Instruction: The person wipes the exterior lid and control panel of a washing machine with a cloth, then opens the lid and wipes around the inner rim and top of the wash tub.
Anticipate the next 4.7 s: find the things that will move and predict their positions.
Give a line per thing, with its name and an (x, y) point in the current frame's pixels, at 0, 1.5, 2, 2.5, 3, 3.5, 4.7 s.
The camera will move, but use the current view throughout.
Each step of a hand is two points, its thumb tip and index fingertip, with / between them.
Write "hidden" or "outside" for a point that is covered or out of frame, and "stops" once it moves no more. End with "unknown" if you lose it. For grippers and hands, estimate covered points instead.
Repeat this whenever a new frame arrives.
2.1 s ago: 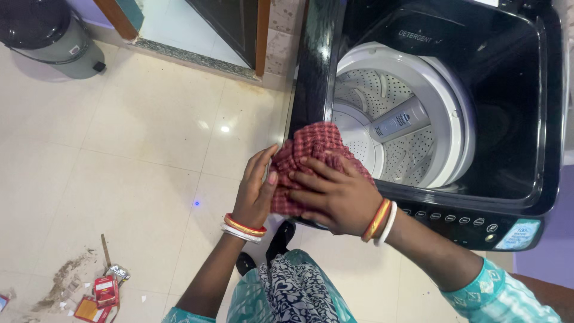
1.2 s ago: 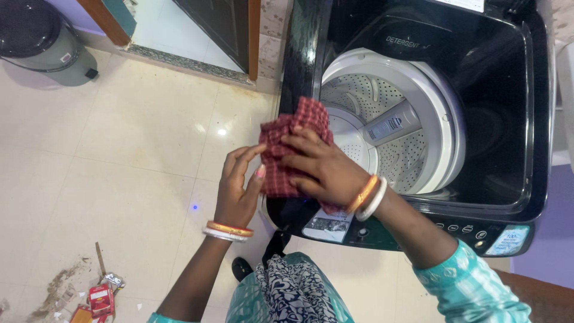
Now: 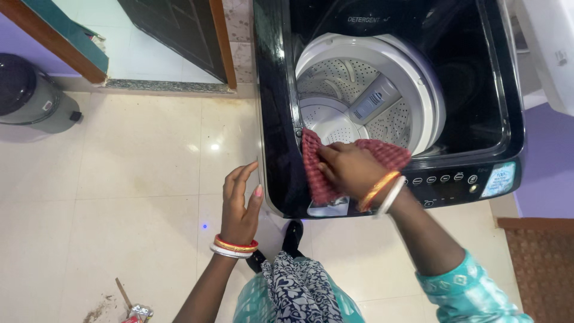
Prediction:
red checkered cloth: (345, 163) (328, 156) (482, 130) (373, 146) (284, 145) (280, 129) (325, 173)
left hand: (261, 185)/(255, 161) (311, 191)/(306, 161) (358, 176)/(346, 151) (351, 162)/(332, 133) (321, 173)/(295, 134) (264, 158)/(243, 128) (316, 180)/(308, 145)
right hand: (318, 165)/(317, 151) (297, 176)/(306, 158) (450, 136)/(454, 135) (384, 160)/(366, 138) (284, 147)/(280, 136) (282, 128)/(271, 119) (307, 175)/(290, 167)

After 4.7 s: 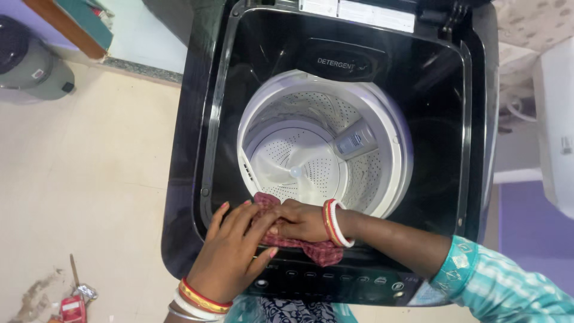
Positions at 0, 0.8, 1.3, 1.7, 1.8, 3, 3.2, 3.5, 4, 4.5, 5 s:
red checkered cloth: (291, 235) (272, 55) (251, 93) (298, 61) (285, 53) (251, 30) (247, 34) (242, 42) (243, 31) (243, 105) (255, 22)
left hand: (275, 250)/(272, 212) (247, 133)/(253, 90) (240, 163)/(249, 114) (261, 151)/(265, 101) (250, 149)/(256, 97) (238, 121)/(230, 64) (244, 118)/(237, 63) (241, 120)/(232, 64) (240, 123)/(231, 66) (238, 134)/(228, 78) (249, 94)/(220, 34)
right hand: (272, 235)/(257, 221) (251, 72)/(265, 65) (238, 118)/(236, 114) (287, 65)/(292, 52) (279, 53)/(289, 36) (250, 47)/(241, 18) (251, 42)/(241, 24) (239, 68)/(226, 46) (253, 38)/(233, 21) (245, 120)/(228, 112) (245, 5)/outside

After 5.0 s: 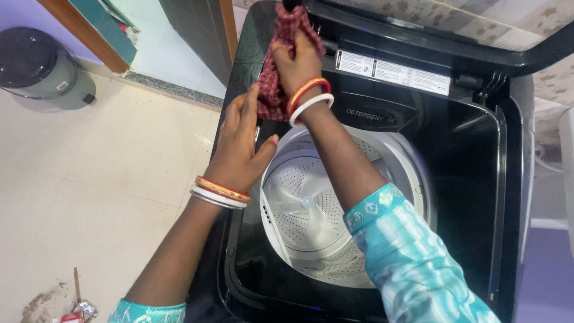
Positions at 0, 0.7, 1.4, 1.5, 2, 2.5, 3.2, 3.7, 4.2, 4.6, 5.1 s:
red checkered cloth: (285, 61) (249, 113) (268, 30) (260, 39) (230, 154) (237, 12) (214, 138) (176, 271) outside outside outside
left hand: (273, 139)/(252, 80) (234, 142)/(216, 81) (227, 123)/(214, 90) (211, 123)/(200, 93) (196, 163)/(198, 139) (220, 26)/(210, 7) (197, 183)/(193, 151) outside/(155, 290) outside outside outside
right hand: (277, 45)/(288, 33) (260, 122)/(247, 92) (233, 50)/(239, 33) (230, 68)/(234, 54) (211, 201)/(204, 194) (225, 70)/(219, 47) (191, 191)/(186, 177) outside/(152, 315) outside outside outside

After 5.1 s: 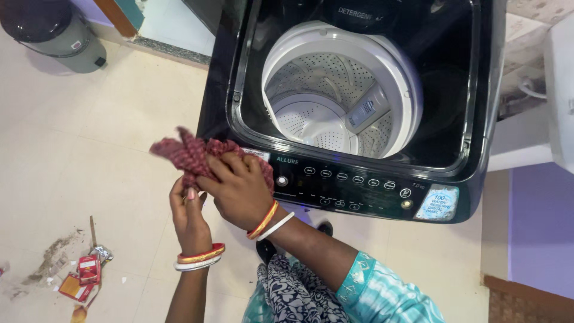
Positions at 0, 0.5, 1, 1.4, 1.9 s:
red checkered cloth: (206, 159) (407, 204) (501, 156) (408, 157) (442, 125)
left hand: (193, 195)/(191, 178) (345, 214)/(352, 218) (443, 204)/(441, 192) (385, 197)/(379, 185) (390, 180)/(391, 167)
right hand: (218, 190)/(205, 176) (429, 221)/(427, 214) (486, 187)/(499, 168) (426, 176)/(415, 147) (467, 133)/(453, 123)

